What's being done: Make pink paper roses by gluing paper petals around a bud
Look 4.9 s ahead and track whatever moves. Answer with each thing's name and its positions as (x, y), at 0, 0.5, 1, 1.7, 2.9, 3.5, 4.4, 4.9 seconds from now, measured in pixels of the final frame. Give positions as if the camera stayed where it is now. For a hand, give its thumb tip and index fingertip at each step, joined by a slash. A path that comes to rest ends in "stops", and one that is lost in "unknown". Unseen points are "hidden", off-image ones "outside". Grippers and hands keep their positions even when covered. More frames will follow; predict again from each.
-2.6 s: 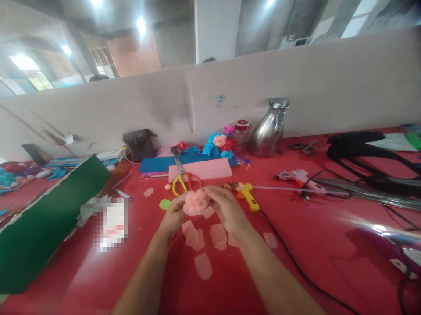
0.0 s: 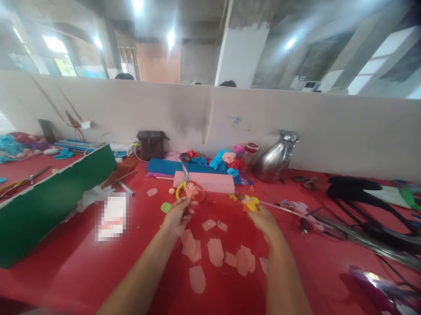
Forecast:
yellow hot glue gun: (251, 204) (240, 202) (223, 203) stops
right hand: (248, 211)/(248, 207) (230, 204)/(232, 203) (214, 208)/(218, 201) stops

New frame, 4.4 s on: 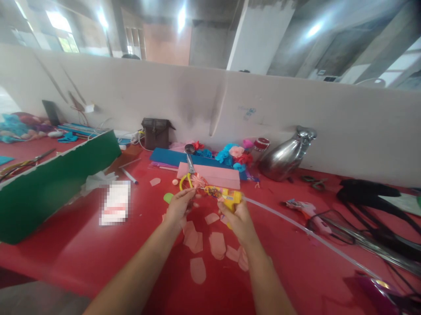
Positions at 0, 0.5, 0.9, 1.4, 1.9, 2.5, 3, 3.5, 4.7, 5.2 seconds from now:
yellow hot glue gun: (229, 198) (229, 198) (230, 197) (228, 198) (232, 199) (215, 204) (212, 204) (212, 204) (255, 201) (256, 203)
right hand: (220, 201)/(226, 195) (220, 200)/(226, 195) (220, 199)/(227, 195) (218, 200)/(225, 195) (221, 199)/(229, 194) (212, 209)/(220, 198) (210, 209)/(213, 201) (210, 210)/(212, 202) (245, 197)/(248, 200) (247, 200)/(248, 200)

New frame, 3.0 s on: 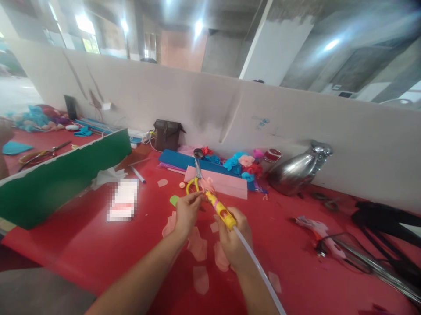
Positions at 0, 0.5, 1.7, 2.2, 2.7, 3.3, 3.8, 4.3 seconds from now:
pink paper rose on a stem: (208, 185) (208, 185) (207, 187) (212, 188) (225, 198) (224, 201) stops
yellow hot glue gun: (223, 213) (223, 213) (264, 214) (263, 216) (271, 225) stops
left hand: (203, 196)/(205, 192) (204, 196)/(205, 192) (206, 195)/(204, 192) (212, 197)/(208, 198) (222, 211)/(219, 212) (221, 209)/(219, 208) (219, 209)/(216, 210) (214, 205)/(215, 207)
right hand: (218, 217)/(222, 209) (219, 218)/(221, 211) (254, 209)/(257, 212) (256, 212)/(257, 212) (224, 208)/(220, 210) (225, 210)/(224, 216) stops

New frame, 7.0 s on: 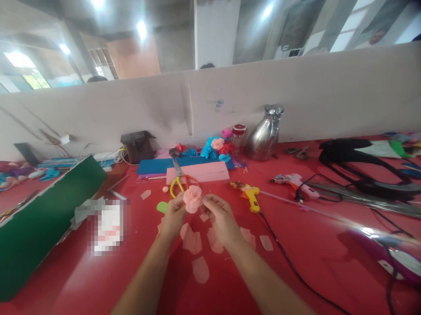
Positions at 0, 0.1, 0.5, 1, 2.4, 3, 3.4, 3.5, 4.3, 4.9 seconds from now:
pink paper rose on a stem: (193, 199) (193, 199) (195, 202) (195, 201) (203, 218) (205, 220) (200, 206) (194, 204) (198, 207) (198, 208)
left hand: (195, 203)/(197, 199) (195, 204)/(198, 199) (196, 204)/(200, 200) (194, 203)/(199, 202) (200, 224)/(194, 226) (202, 225)/(201, 225) (197, 208)/(200, 205) (195, 207)/(197, 203) (194, 205)/(200, 203) (196, 209)/(200, 209)
right hand: (203, 198)/(202, 205) (204, 198)/(203, 206) (209, 197)/(210, 208) (206, 198)/(208, 207) (209, 208)/(206, 210) (209, 212)/(204, 213) (210, 198)/(206, 197) (211, 196)/(207, 195) (204, 203)/(204, 204) (205, 204)/(207, 205)

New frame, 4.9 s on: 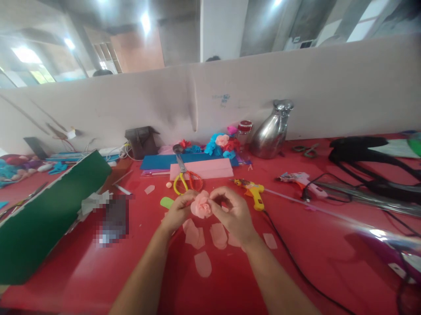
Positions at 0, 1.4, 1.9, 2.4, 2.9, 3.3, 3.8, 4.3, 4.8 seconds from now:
pink paper rose on a stem: (202, 205) (203, 211) (196, 212) (200, 214) (195, 205) (200, 207) (196, 203) (193, 196) (199, 189)
left hand: (201, 205)/(204, 205) (199, 211)/(197, 213) (199, 209)/(199, 209) (200, 210)/(201, 213) (195, 205)/(195, 203) (198, 207)/(200, 206) (195, 205)/(197, 200) (196, 200)/(197, 196) (194, 195)/(197, 196)
right hand: (210, 201)/(212, 202) (214, 200)/(210, 200) (210, 191)/(205, 200) (206, 203)/(205, 199) (214, 195)/(209, 190) (210, 198)/(205, 199) (215, 197)/(209, 190) (213, 193)/(210, 197) (209, 194)/(203, 195)

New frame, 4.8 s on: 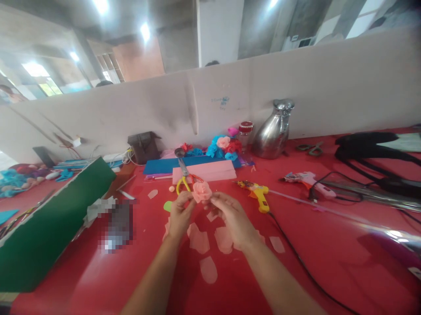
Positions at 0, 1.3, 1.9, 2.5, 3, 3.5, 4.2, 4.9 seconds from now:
pink paper rose on a stem: (201, 192) (203, 210) (200, 203) (205, 216) (196, 185) (202, 191) (207, 190) (203, 205)
left hand: (197, 198)/(200, 199) (202, 205)/(204, 205) (199, 203)/(202, 204) (205, 210)/(207, 212) (199, 198)/(199, 196) (206, 203)/(207, 199) (199, 197)/(202, 195) (199, 208)/(200, 199)
right hand: (212, 198)/(206, 198) (212, 199)/(211, 206) (217, 195)/(211, 197) (210, 208)/(209, 211) (215, 195)/(214, 197) (208, 199)/(207, 199) (204, 200)/(202, 199) (208, 204)/(202, 205)

